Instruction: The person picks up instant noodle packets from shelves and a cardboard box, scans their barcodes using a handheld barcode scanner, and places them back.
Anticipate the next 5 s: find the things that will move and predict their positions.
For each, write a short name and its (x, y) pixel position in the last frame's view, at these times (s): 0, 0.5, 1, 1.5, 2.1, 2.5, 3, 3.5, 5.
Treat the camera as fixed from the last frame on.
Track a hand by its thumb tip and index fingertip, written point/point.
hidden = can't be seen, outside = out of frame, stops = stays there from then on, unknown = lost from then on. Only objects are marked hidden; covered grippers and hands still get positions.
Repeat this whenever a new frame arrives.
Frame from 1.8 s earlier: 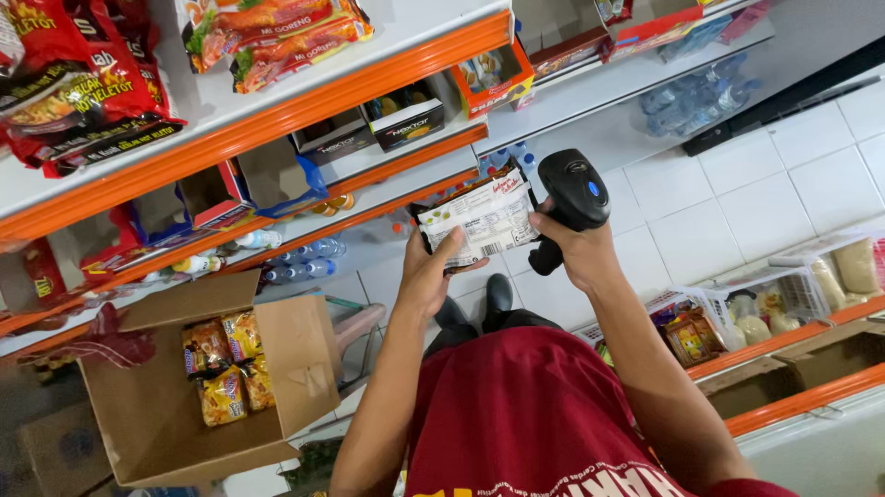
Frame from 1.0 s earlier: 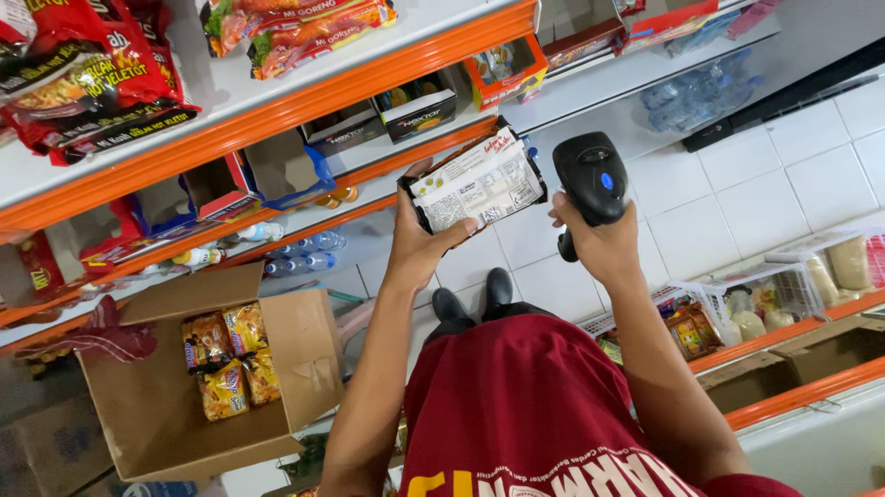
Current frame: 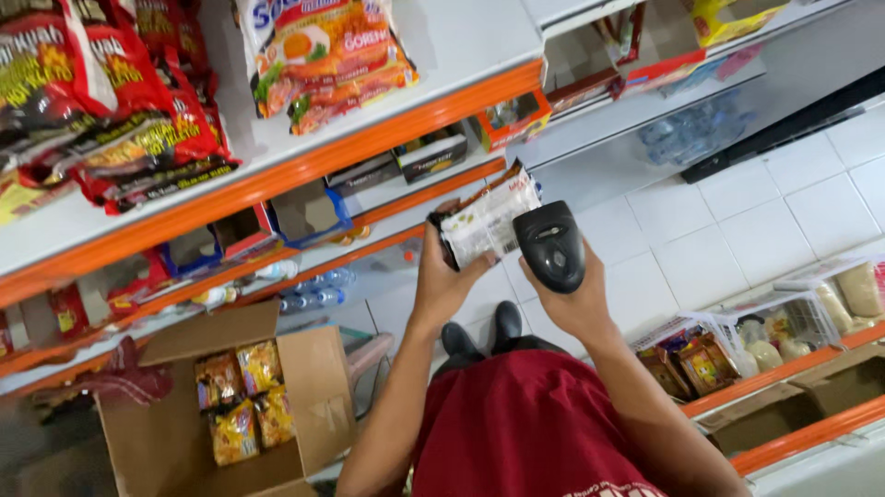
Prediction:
black handheld barcode scanner: (550, 247) (599, 249) (754, 116) outside outside outside outside outside (374, 311)
dark Indomie noodle packet: (484, 218) (568, 210) (647, 85) outside outside outside outside outside hidden
left hand: (493, 255)/(460, 204) (540, 235)/(517, 191) (650, 105)/(607, 67) outside outside outside outside outside (320, 367)/(314, 368)
right hand: (530, 259)/(548, 236) (622, 229)/(576, 195) (733, 120)/(718, 105) outside outside outside outside outside (382, 333)/(386, 324)

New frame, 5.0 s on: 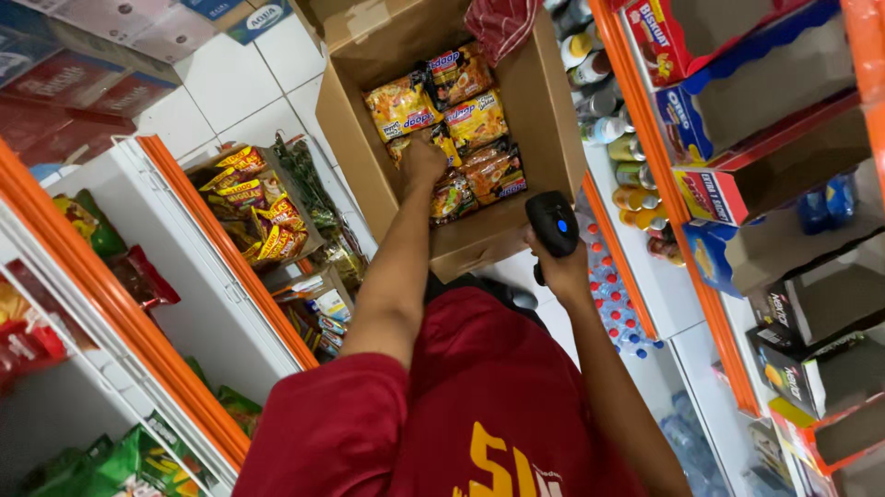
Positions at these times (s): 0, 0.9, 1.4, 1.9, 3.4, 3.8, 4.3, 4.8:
black handheld barcode scanner: (552, 225) (562, 211) (601, 204) (639, 208) (614, 222) (658, 204) (638, 242) (575, 253)
dark Indomie noodle packet: (451, 199) (480, 157) (535, 165) (558, 173) (539, 182) (562, 175) (550, 155) (550, 159)
left hand: (435, 146)/(428, 137) (478, 166)/(462, 145) (527, 187)/(511, 147) (500, 174)/(506, 177) (533, 188)/(534, 166) (530, 186)/(545, 168) (519, 175)/(531, 154) (523, 181)/(529, 156)
right hand: (528, 237)/(532, 237) (535, 216)/(538, 214) (559, 206)/(585, 187) (594, 219)/(619, 195) (573, 231)/(584, 216) (610, 218)/(631, 200) (603, 253)/(604, 247) (546, 273)/(550, 268)

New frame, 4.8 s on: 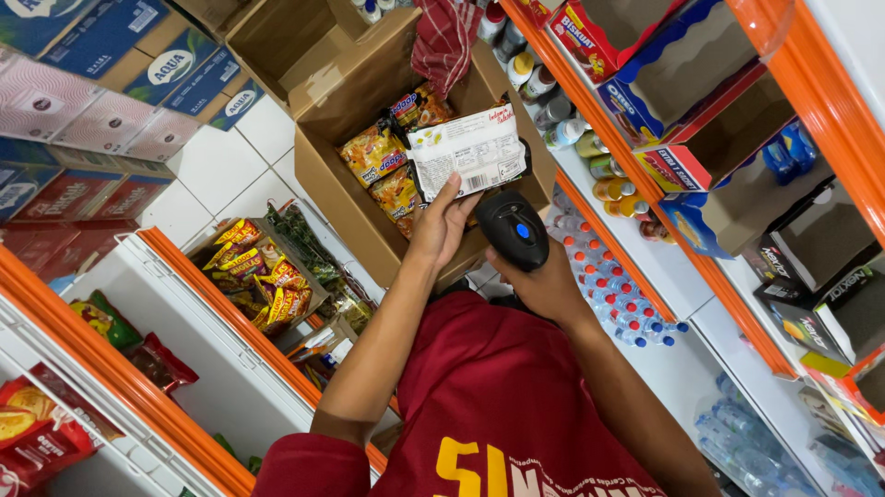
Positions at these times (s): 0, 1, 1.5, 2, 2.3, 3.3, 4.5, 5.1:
black handheld barcode scanner: (513, 232) (652, 288) (742, 448) outside outside outside outside (632, 365)
dark Indomie noodle packet: (467, 153) (566, 266) (653, 383) (716, 436) (802, 482) outside outside hidden
left hand: (454, 179)/(459, 157) (553, 291)/(562, 220) (634, 330)/(644, 346) (708, 378)/(708, 396) (796, 474)/(831, 431) outside outside (583, 353)/(586, 346)
right hand: (490, 256)/(495, 252) (601, 288)/(637, 261) (712, 431)/(723, 410) outside outside outside outside (600, 369)/(604, 352)

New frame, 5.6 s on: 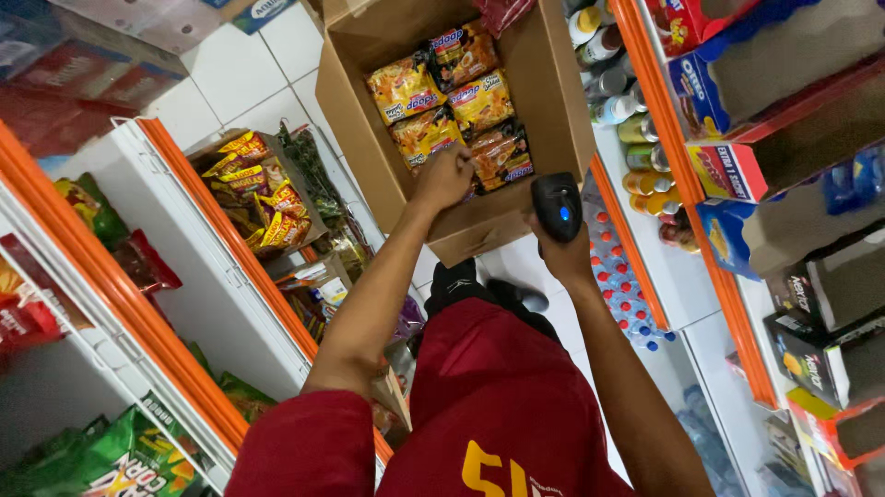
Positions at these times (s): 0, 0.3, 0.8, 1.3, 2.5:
black handheld barcode scanner: (556, 207) (560, 198) (575, 195) (578, 197) (561, 208)
black and orange Sedaap noodle packet: (501, 156) (501, 156) (509, 144) (505, 130) (484, 189)
left hand: (468, 165)/(466, 156) (495, 153)/(488, 130) (504, 161)/(493, 144) (489, 133)/(492, 134) (478, 230)/(464, 199)
right hand: (529, 221)/(539, 215) (533, 206)/(540, 190) (546, 198)/(546, 191) (550, 199)/(553, 192) (522, 214)/(544, 191)

